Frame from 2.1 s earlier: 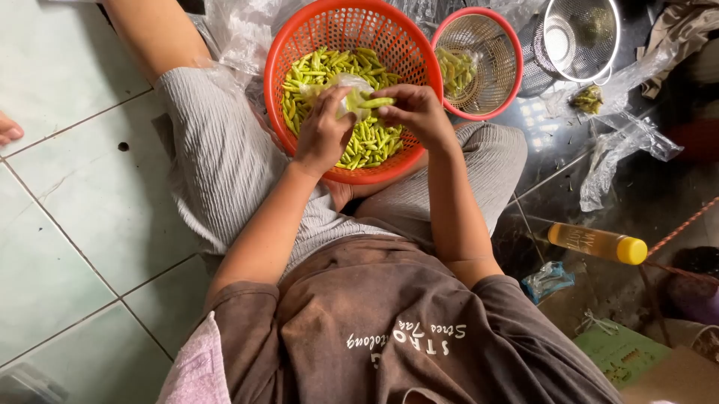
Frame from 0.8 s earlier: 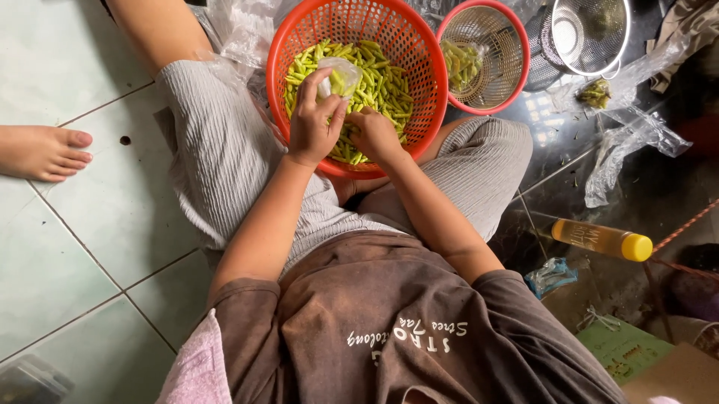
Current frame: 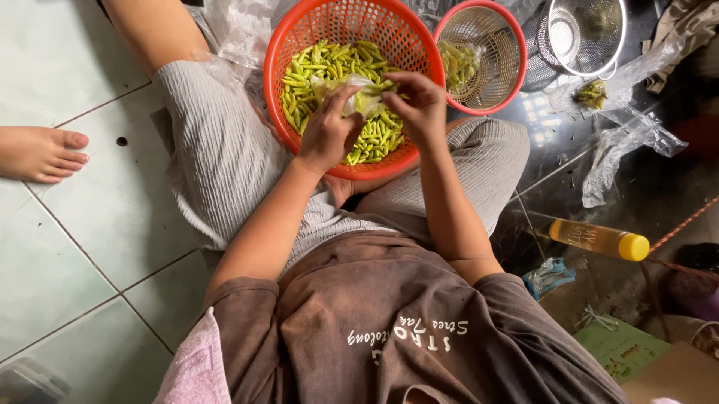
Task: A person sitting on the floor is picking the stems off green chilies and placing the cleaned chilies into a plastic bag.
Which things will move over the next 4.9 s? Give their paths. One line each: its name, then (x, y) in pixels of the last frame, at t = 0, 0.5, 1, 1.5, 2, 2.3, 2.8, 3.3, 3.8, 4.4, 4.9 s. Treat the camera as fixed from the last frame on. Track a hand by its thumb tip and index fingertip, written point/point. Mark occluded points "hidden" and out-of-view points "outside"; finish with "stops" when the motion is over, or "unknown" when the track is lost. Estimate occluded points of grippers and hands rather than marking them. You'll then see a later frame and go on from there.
small clear plastic bag of chilies: (355, 97) (347, 94) (349, 94) (354, 91) (364, 102) (372, 95) (383, 94) (384, 117) (356, 120) (345, 87) (356, 111)
left hand: (367, 117)/(360, 117) (366, 117)/(363, 116) (364, 118)/(355, 117) (365, 108)/(349, 109) (364, 95)/(361, 104) (371, 93)/(353, 96) (396, 151)/(384, 82) (381, 142)/(384, 155) (375, 133)/(365, 116) (341, 99)/(350, 114) (344, 115)/(347, 112)
right hand: (380, 94)/(386, 74) (363, 107)/(369, 90) (376, 118)/(365, 103) (367, 101)/(365, 100) (362, 114)/(368, 100) (379, 104)/(381, 98) (387, 104)/(405, 99) (455, 49)/(474, 35) (378, 131)/(379, 127) (361, 132)/(366, 134) (360, 111)/(359, 113)

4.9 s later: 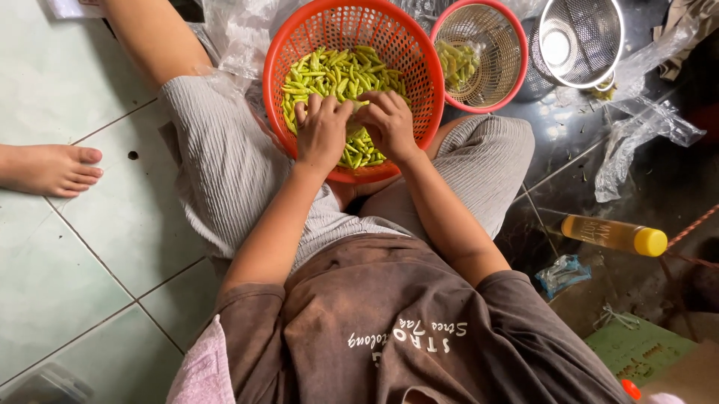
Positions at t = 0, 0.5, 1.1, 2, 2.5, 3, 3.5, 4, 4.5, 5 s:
small clear plastic bag of chilies: (352, 114) (359, 130) (361, 127) (358, 122) (359, 122) (478, 81) (492, 91) stops
clear plastic bag: hidden hidden hidden hidden hidden (243, 38) (249, 24) (354, 61) (339, 81) (344, 90)
left hand: (342, 118)/(345, 115) (351, 123)/(361, 120) (360, 127)/(360, 126) (347, 116)/(347, 112) (350, 104)/(349, 107) (249, 84)/(225, 37) (243, 60)/(245, 58) (357, 124)/(353, 125) (364, 125)/(361, 124) (360, 134)/(357, 125)
right hand: (356, 113)/(355, 115) (360, 113)/(362, 106) (358, 111)/(359, 116) (357, 114)/(367, 96) (373, 104)/(369, 107) (490, 83)/(500, 79) (383, 97)/(380, 95) (353, 120)/(360, 120) (369, 111)/(371, 101) (368, 108)/(373, 103)

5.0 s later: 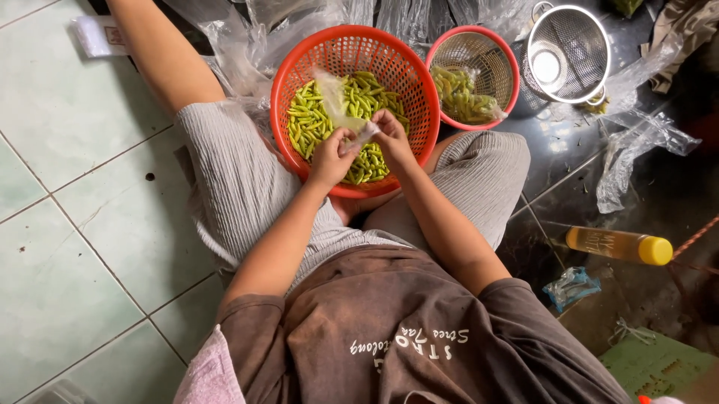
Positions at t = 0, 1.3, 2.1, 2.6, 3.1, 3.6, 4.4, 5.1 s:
clear plastic bag: (342, 110) (341, 109) outside outside outside (375, 53) (365, 103) (352, 103)
left hand: (359, 150)/(355, 141) (358, 143)/(356, 130) (382, 148)/(368, 125) (369, 141)/(361, 116) (373, 146)/(366, 122) (390, 138)/(356, 107) (355, 127)/(358, 114) (369, 130)/(367, 132)
right hand: (365, 125)/(370, 120) (375, 116)/(382, 109) (492, 13)/(468, 9) outside outside (392, 81)/(399, 60) (379, 127)/(387, 109) (375, 124)/(369, 109)

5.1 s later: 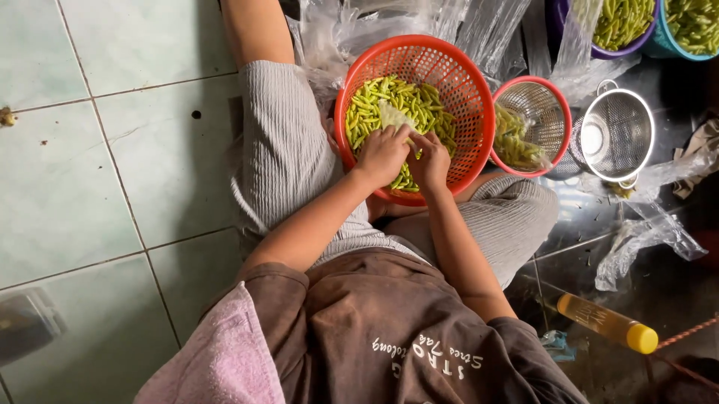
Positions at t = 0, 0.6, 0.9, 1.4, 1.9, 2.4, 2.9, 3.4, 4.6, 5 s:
clear plastic bag: (395, 120) (383, 105) (386, 109) (388, 116) (394, 125) (383, 139) (372, 133) (373, 132) (381, 136) (390, 137)
left hand: (402, 150)/(400, 151) (383, 128)/(387, 127) (389, 133)/(388, 132) (386, 135)/(393, 131) (387, 140)/(390, 137) (388, 155)/(394, 157) (389, 162)/(386, 164) (385, 163)/(388, 165) (402, 165)/(399, 166) (404, 167)/(402, 168)
right hand: (409, 146)/(409, 131) (382, 173)/(397, 141) (376, 179)/(392, 140) (375, 180)/(387, 153) (398, 170)/(401, 150) (426, 151)/(431, 135) (403, 152)/(407, 138) (406, 154)/(409, 144) (412, 154)/(413, 145) (417, 151)/(422, 141)

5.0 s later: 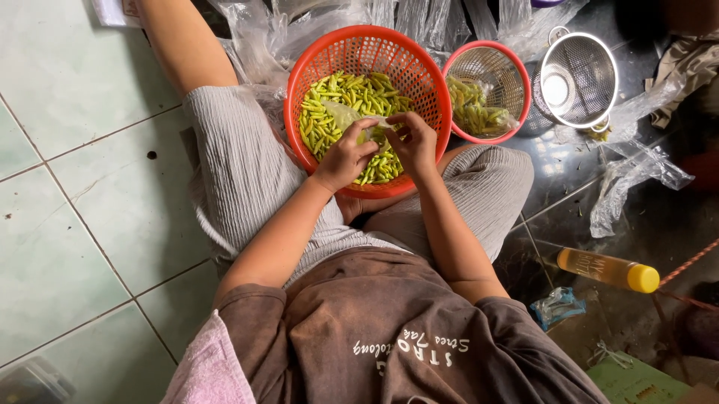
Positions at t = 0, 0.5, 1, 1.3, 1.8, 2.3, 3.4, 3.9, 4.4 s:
clear plastic bag: (355, 121) (356, 127) (351, 131) (346, 133) stops
left hand: (376, 148)/(374, 150) (369, 146)/(366, 145) (362, 142)/(368, 142) (366, 148)/(374, 146) (361, 137)/(370, 137) (357, 144)/(358, 145) stops
right hand: (385, 129)/(388, 118) (383, 127)/(385, 120) (399, 140)/(395, 134) (382, 133)/(378, 123) (372, 162)/(384, 145) (381, 155)/(382, 145) (398, 135)/(407, 118) (387, 141)/(405, 133) (395, 127)/(395, 121)

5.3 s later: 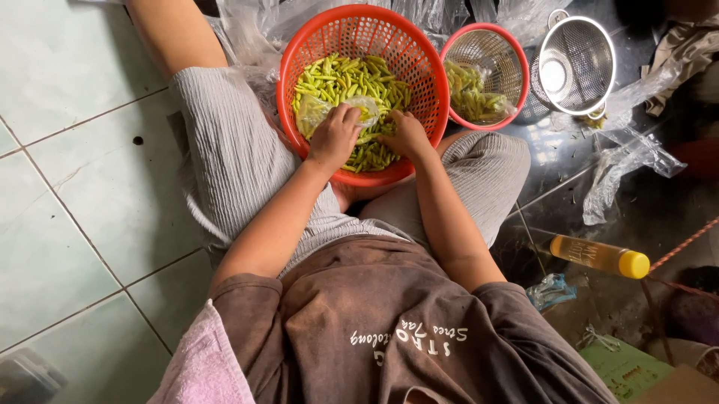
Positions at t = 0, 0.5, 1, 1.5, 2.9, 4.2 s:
green chili: hidden (396, 108) (380, 106) (386, 102) hidden hidden
left hand: (358, 123)/(357, 115) (360, 122)/(357, 125) (358, 124)/(357, 130) (356, 121)/(354, 125) (356, 121)/(354, 121) (366, 129)/(363, 130)
right hand: (377, 138)/(389, 122) (394, 115)/(395, 108) (380, 108)/(377, 97) (390, 107)/(387, 98) (350, 153)/(360, 131) (372, 122)/(371, 105)

